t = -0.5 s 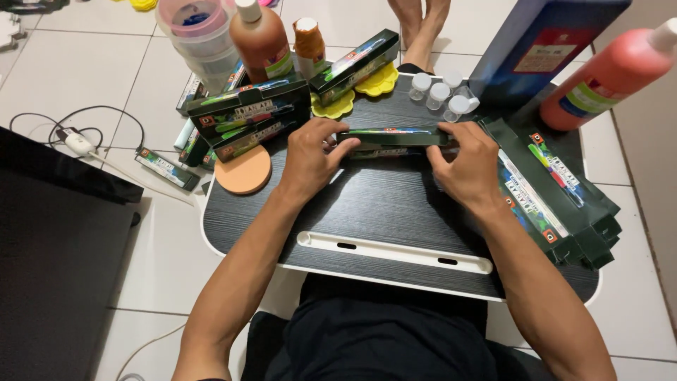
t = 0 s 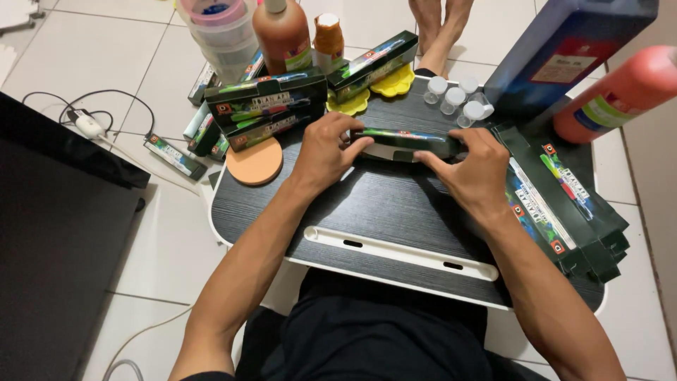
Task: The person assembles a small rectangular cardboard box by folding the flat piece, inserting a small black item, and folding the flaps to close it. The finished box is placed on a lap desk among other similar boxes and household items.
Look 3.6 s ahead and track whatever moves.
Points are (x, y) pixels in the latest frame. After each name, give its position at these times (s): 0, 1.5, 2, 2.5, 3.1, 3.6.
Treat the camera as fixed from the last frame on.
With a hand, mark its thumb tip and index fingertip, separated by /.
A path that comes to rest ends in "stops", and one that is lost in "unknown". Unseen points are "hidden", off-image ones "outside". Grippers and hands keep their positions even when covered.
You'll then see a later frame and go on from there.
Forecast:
left hand: (370, 140)/(362, 126) (366, 159)/(363, 130) (371, 158)/(361, 136) (400, 154)/(379, 154) (394, 159)/(381, 155) (370, 164)/(376, 131)
right hand: (421, 154)/(452, 134) (452, 159)/(446, 145) (447, 162)/(446, 149) (442, 159)/(441, 148) (444, 156)/(440, 144) (443, 158)/(442, 139)

